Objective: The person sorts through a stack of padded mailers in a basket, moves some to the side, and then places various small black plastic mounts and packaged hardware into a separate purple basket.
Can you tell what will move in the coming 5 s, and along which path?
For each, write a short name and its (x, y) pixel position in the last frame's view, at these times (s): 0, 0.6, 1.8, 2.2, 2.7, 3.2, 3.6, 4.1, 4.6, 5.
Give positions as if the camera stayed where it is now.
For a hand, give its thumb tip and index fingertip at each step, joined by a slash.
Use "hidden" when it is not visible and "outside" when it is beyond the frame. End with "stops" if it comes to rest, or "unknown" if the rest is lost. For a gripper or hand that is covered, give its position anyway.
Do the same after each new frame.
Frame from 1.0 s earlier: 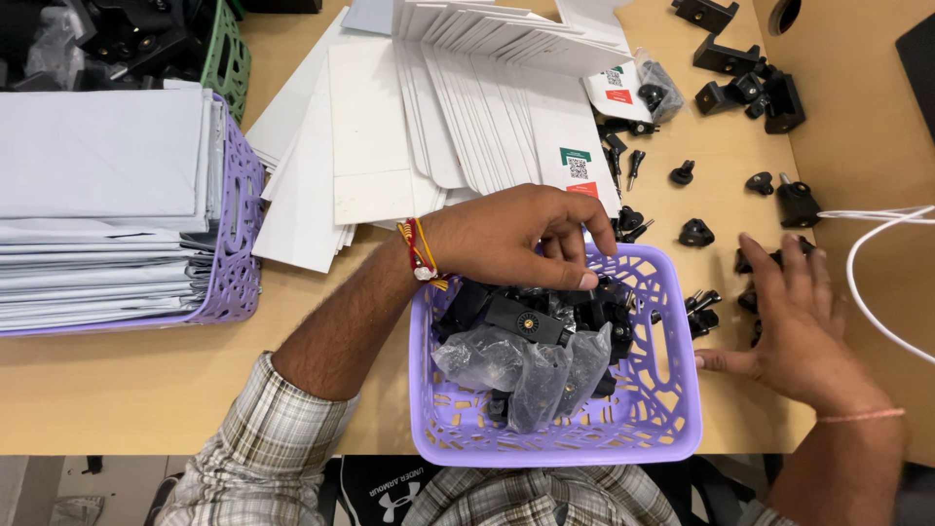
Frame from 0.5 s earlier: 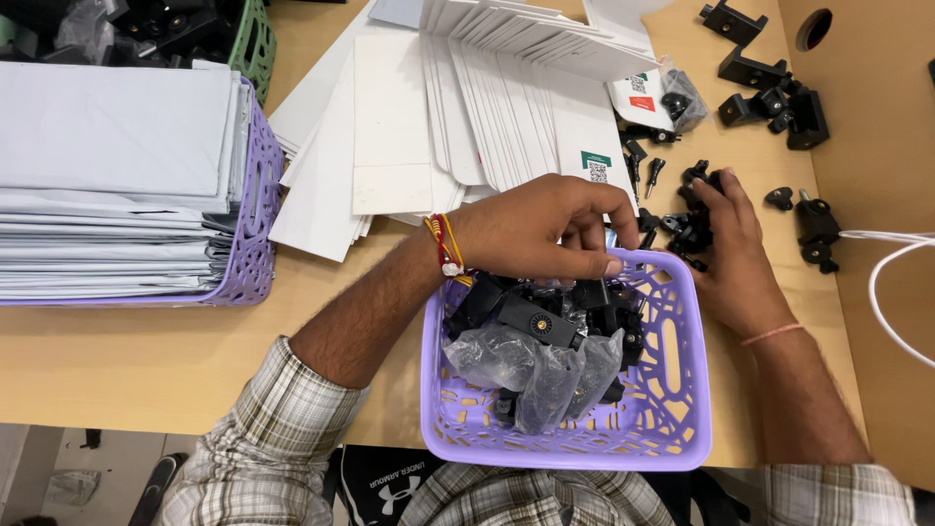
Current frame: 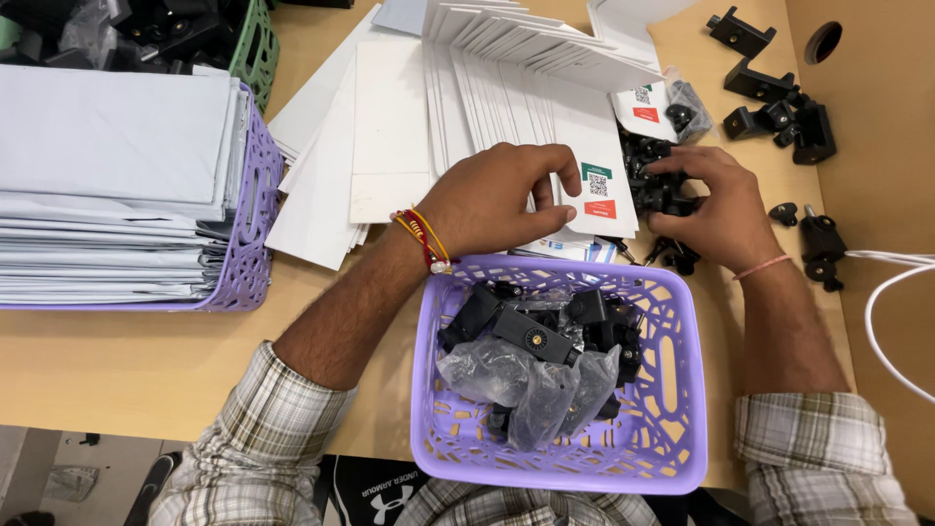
black phone clamp mount: (666, 194) (665, 181) (557, 341) stops
black long thumb screw: hidden hidden (660, 228) (666, 220) (675, 195) (696, 250) (711, 320) (708, 389) stops
black knob and thumb screw: hidden hidden hidden hidden (677, 245) (677, 245) (677, 245) (677, 245) (682, 244) (687, 225)
left hand: (568, 219)/(565, 197) (587, 218)/(594, 165) (581, 267)/(571, 236) (590, 262)/(567, 238) (591, 261)/(569, 233) (593, 260)/(577, 226) (593, 262)/(576, 230) (591, 259)/(571, 230) (581, 235)/(570, 213) (586, 242)/(583, 208)
right hand: (653, 218)/(655, 167) (701, 185)/(681, 149) (652, 265)/(651, 206) (646, 245)/(651, 207) (669, 198)/(672, 186) (685, 269)/(676, 249) (708, 306)/(689, 291) (684, 199)/(686, 183) (660, 264)/(659, 240) (679, 237)/(678, 216)

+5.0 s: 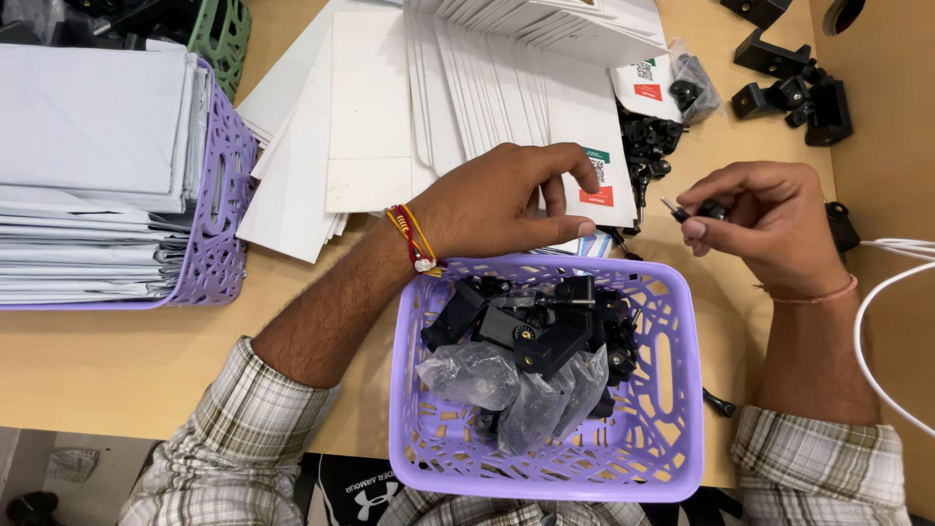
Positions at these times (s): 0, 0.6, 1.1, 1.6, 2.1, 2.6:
black knob and thumb screw: (697, 212) (660, 252) hidden hidden hidden hidden
bunch of black clamp mounts: (799, 104) (799, 104) (799, 104) (781, 83) (728, 113) (697, 150)
left hand: (585, 232)/(583, 194) (603, 272)/(592, 257) (595, 299)/(561, 275) (592, 289)/(558, 268) (588, 282)/(556, 265) (583, 290)/(553, 265)
right hand: (687, 224)/(687, 202) (635, 277)/(640, 240) (694, 206)/(688, 185) (715, 113)/(798, 50) (694, 146)/(696, 127) (674, 174)/(695, 121)

